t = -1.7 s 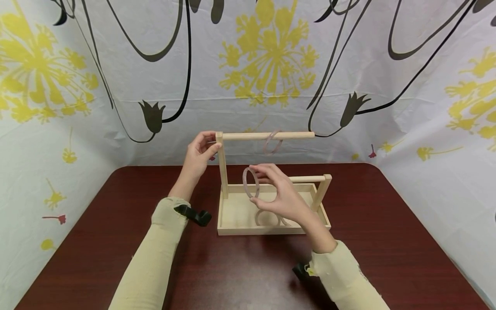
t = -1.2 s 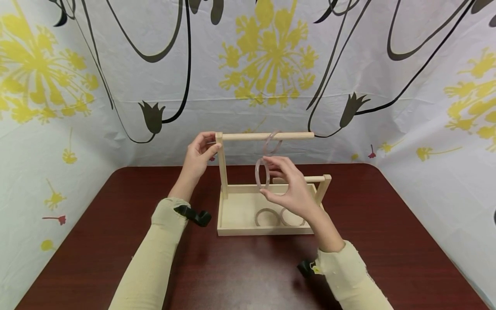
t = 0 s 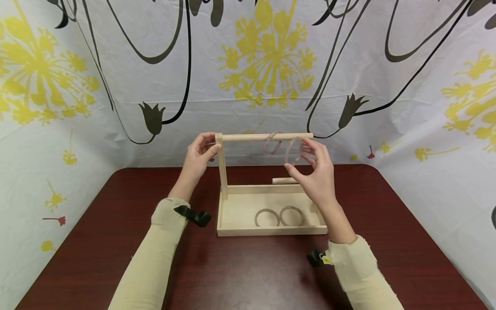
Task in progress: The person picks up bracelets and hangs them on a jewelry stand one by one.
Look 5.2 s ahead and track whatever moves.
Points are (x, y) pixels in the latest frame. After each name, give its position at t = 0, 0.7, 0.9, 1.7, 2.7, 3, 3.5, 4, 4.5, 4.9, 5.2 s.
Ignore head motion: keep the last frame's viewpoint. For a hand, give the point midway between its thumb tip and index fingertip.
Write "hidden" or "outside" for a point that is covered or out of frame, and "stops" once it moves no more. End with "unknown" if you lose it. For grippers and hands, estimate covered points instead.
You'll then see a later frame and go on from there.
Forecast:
translucent pink bracelet: (294, 152) (305, 143) (305, 143) (301, 142) (294, 143) stops
right hand: (297, 151) (311, 141) (310, 140) (307, 140) (306, 140) (305, 140) (306, 141) (312, 142) (321, 145) (322, 151) (325, 158)

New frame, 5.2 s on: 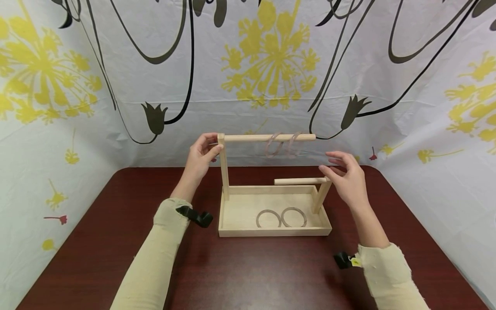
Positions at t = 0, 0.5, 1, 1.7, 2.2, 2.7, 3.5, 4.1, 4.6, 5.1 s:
left hand: (226, 140) (225, 140) (226, 140) (226, 140) (226, 141) (226, 146) (230, 170) (247, 189) (261, 206) (267, 216)
right hand: (328, 159) (332, 167) (331, 174) (330, 181) stops

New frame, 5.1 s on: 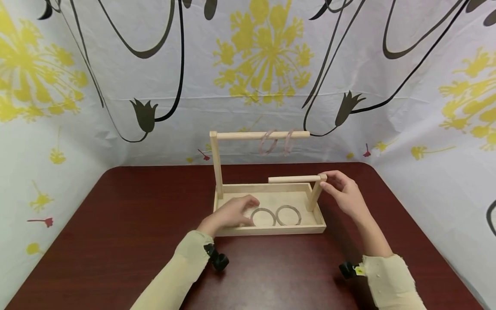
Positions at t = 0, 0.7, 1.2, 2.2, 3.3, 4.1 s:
translucent gray bracelet: (263, 218) (262, 218) (259, 211) (256, 192) (262, 180) (277, 180)
left hand: (262, 215) (263, 216) (259, 211) (254, 194) (260, 183) (273, 183)

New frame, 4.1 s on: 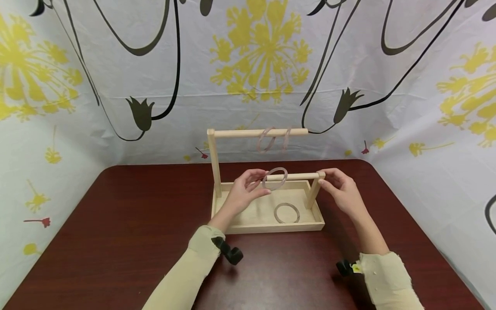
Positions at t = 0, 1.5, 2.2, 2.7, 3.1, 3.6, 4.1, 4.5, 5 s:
translucent gray bracelet: (275, 178) (290, 183) stops
left hand: (272, 181) (279, 187) (280, 190) (283, 195) (285, 203) (288, 211) (288, 213) (286, 213) (279, 209)

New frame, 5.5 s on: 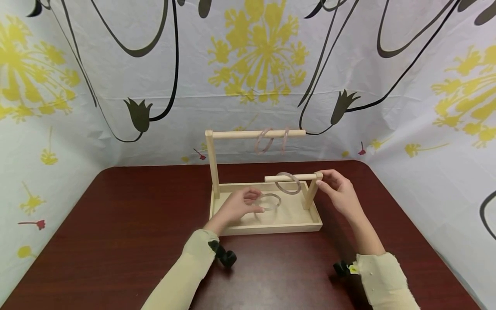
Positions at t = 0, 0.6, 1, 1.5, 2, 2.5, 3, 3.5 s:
translucent gray bracelet: (268, 202) (258, 191) (254, 186) (252, 182) (257, 181) (266, 184) (271, 185) (273, 185)
left hand: (268, 201) (257, 193) (252, 189) (250, 185) (254, 184) (264, 187) (273, 186) (276, 186)

